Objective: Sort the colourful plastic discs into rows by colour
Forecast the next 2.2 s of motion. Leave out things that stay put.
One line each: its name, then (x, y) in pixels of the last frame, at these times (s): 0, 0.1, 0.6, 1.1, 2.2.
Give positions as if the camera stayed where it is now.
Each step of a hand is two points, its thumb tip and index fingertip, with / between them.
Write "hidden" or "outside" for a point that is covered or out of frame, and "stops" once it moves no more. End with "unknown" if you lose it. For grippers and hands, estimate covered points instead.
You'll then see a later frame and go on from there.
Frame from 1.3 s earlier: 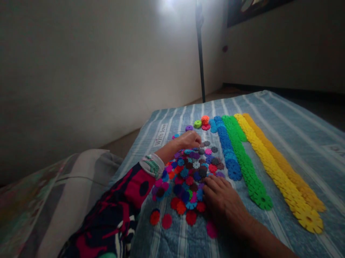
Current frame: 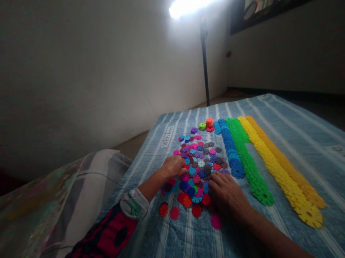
left hand: (185, 171)/(182, 169) (185, 170)/(183, 169) (185, 169)/(185, 168) (178, 172)/(182, 169) (185, 167)/(183, 165)

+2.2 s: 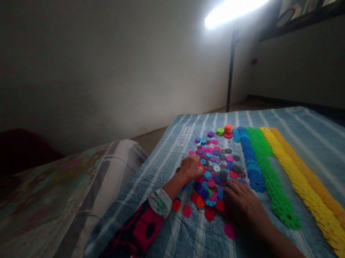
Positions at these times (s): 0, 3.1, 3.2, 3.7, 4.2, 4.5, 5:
orange plastic disc: (200, 164) (228, 124) stops
left hand: (200, 167)/(198, 165) (227, 123)/(225, 122) stops

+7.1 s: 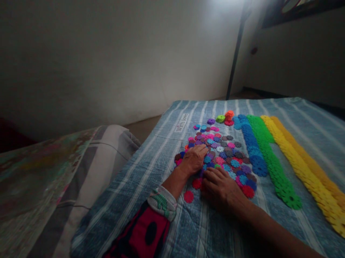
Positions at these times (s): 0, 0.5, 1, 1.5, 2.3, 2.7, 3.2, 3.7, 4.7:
left hand: (204, 154)/(209, 152) (203, 153)/(208, 152) (202, 153)/(208, 153) (201, 154)/(207, 153) (202, 154)/(208, 153) (204, 154)/(206, 155) (199, 150)/(201, 154) (197, 148)/(198, 150) (214, 153)/(217, 155)
right hand: (203, 188)/(202, 187) (203, 187)/(204, 189) (206, 186)/(205, 194) (179, 193)/(176, 198) (193, 182)/(196, 187) (225, 176)/(229, 185) (223, 175)/(228, 184) (222, 175)/(227, 183) (218, 160)/(223, 166)

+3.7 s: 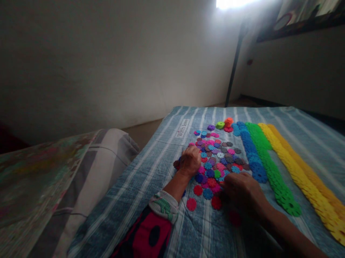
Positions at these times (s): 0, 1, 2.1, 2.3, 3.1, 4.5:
orange plastic disc: hidden (220, 165) (212, 151) hidden hidden outside
left hand: (198, 153)/(199, 156) (216, 159)/(219, 161) (210, 153)/(213, 153) (210, 152)/(213, 151) (213, 150)/(213, 149) (204, 148)/(205, 146)
right hand: (224, 181)/(229, 189) (220, 166)/(225, 172) (214, 156)/(210, 150) (213, 154)/(210, 152) (212, 151)/(211, 151) outside/(336, 204)

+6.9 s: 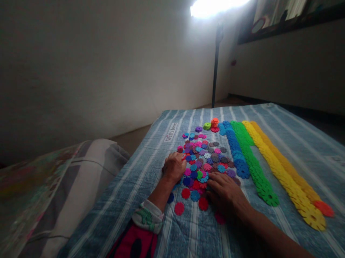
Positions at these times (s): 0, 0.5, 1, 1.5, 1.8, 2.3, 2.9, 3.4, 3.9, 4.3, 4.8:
left hand: (183, 160)/(184, 158) (185, 162)/(187, 160) (186, 162)/(189, 162) (186, 158)/(189, 158) (194, 152)/(192, 148) (193, 155)/(193, 154) (189, 154)/(189, 153) (187, 152)/(188, 152) (186, 152)/(187, 151) (183, 150)/(185, 151) (182, 149)/(184, 150)
right hand: (209, 190)/(206, 187) (210, 190)/(206, 186) (210, 190)/(206, 186) (211, 191)/(206, 187) (211, 190)/(205, 186) (211, 189)/(205, 186) (210, 193)/(206, 188) (198, 162)/(192, 158) (196, 167)/(195, 169) (190, 162)/(189, 162) (188, 159)/(187, 158)

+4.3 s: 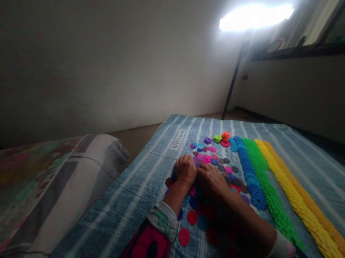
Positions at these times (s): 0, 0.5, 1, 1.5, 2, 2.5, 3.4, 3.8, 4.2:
left hand: (192, 161)/(193, 162) (190, 160)/(192, 160) (190, 160)/(192, 159) (187, 160)/(191, 158) (185, 159)/(190, 156) (185, 158)/(190, 157) (185, 159)/(190, 157) stops
right hand: (199, 176)/(197, 176) (197, 172)/(196, 171) (208, 170)/(208, 168) (199, 170)/(199, 171) (207, 166)/(207, 165) (199, 167)/(200, 168) (198, 165)/(195, 166) (197, 166)/(195, 166) (194, 164)/(192, 163)

